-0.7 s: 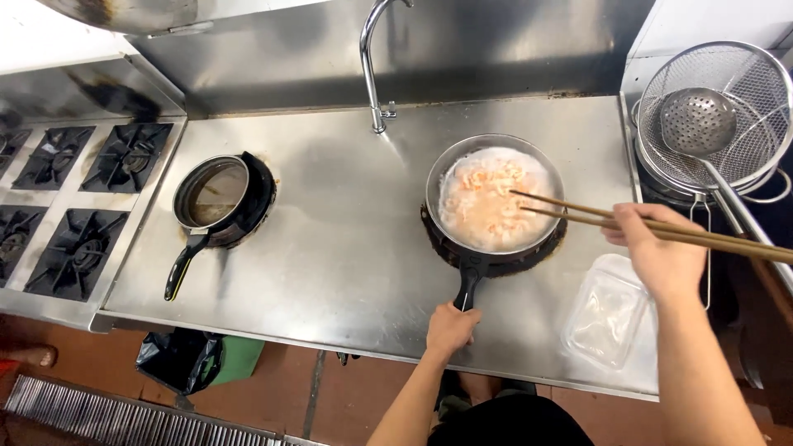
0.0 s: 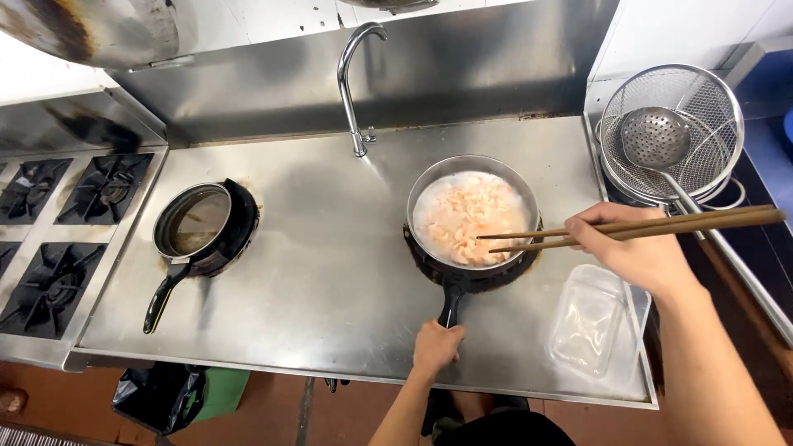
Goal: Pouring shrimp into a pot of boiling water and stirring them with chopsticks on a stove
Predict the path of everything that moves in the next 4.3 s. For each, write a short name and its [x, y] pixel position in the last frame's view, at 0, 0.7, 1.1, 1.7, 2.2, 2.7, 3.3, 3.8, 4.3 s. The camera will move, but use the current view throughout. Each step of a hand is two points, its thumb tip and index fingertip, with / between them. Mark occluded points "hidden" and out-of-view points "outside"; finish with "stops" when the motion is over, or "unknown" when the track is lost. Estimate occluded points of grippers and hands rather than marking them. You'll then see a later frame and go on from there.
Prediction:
pair of long wooden chopsticks: [632, 229] [557, 241] [515, 253] [552, 250] [501, 280] [574, 213] [613, 218] [603, 237] [545, 251]
right hand: [569, 225]/[568, 233] [508, 241]/[509, 246] [493, 239]/[492, 235] [524, 230]/[531, 234] [469, 267]/[472, 263] [544, 199]/[543, 199] [574, 212]/[572, 216] [555, 237]/[551, 229] [521, 243]/[514, 240]

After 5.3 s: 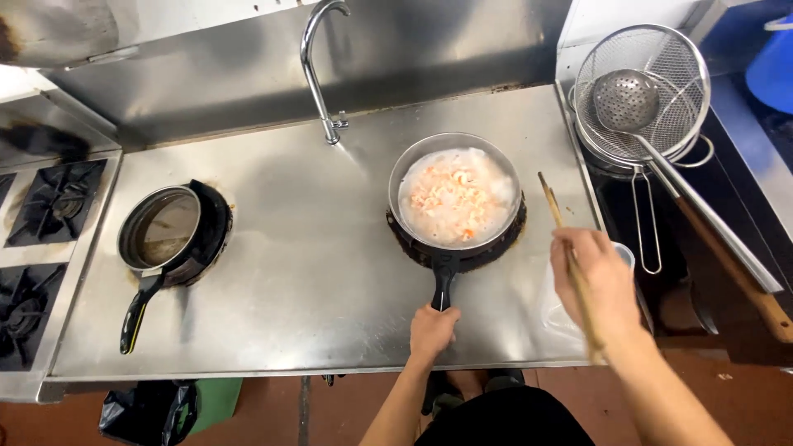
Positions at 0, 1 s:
pair of long wooden chopsticks: [570, 263] [509, 299]
right hand: [554, 248]/[549, 240] [429, 290]/[428, 303]

